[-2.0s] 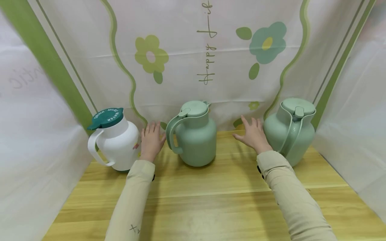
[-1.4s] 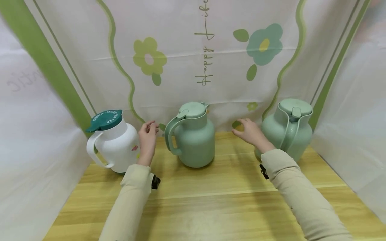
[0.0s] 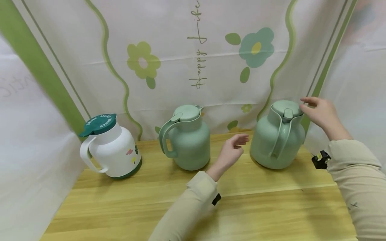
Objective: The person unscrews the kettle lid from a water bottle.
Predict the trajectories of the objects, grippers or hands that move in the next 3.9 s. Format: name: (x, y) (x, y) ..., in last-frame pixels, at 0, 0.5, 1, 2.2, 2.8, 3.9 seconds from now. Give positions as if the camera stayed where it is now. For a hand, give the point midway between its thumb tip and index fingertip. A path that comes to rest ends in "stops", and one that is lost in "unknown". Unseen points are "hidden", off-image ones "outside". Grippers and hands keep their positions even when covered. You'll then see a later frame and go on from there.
green and white kettle lid: (287, 108) (287, 108) (286, 108) (285, 109) (282, 109) (278, 110)
left hand: (247, 142) (269, 148) (281, 148) (272, 145) (262, 140) (253, 136)
right hand: (304, 99) (298, 105) (298, 105) (295, 107) (290, 106) (283, 105)

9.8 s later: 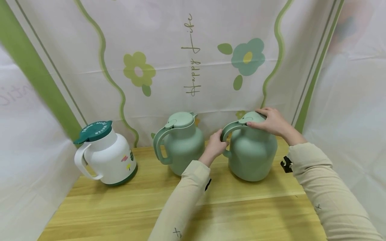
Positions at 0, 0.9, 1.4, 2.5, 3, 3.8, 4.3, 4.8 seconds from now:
right hand: (253, 116) (253, 116) (248, 116) (246, 117) (246, 118) (244, 116) (251, 119) (251, 118)

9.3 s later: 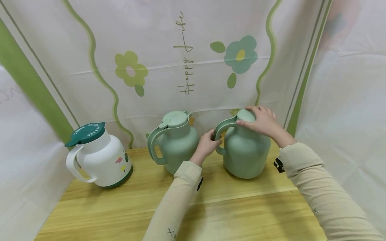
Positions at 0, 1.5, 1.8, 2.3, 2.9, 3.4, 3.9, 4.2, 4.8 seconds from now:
right hand: (243, 114) (245, 112) (246, 111) (250, 113) (243, 111) (250, 113) (246, 113) (246, 112) (252, 116)

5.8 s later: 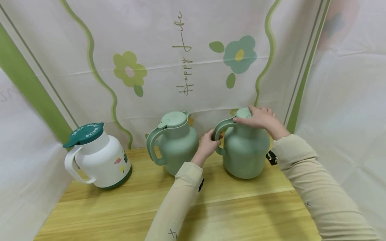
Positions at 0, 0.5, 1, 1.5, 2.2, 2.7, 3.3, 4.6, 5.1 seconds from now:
green and white kettle lid: (244, 113) (245, 114) (251, 109) (263, 109) (277, 117) (285, 124) (290, 133) (292, 147) (290, 150)
right hand: (244, 112) (245, 111) (252, 100) (268, 99) (288, 106) (296, 118) (302, 129) (301, 146) (300, 151)

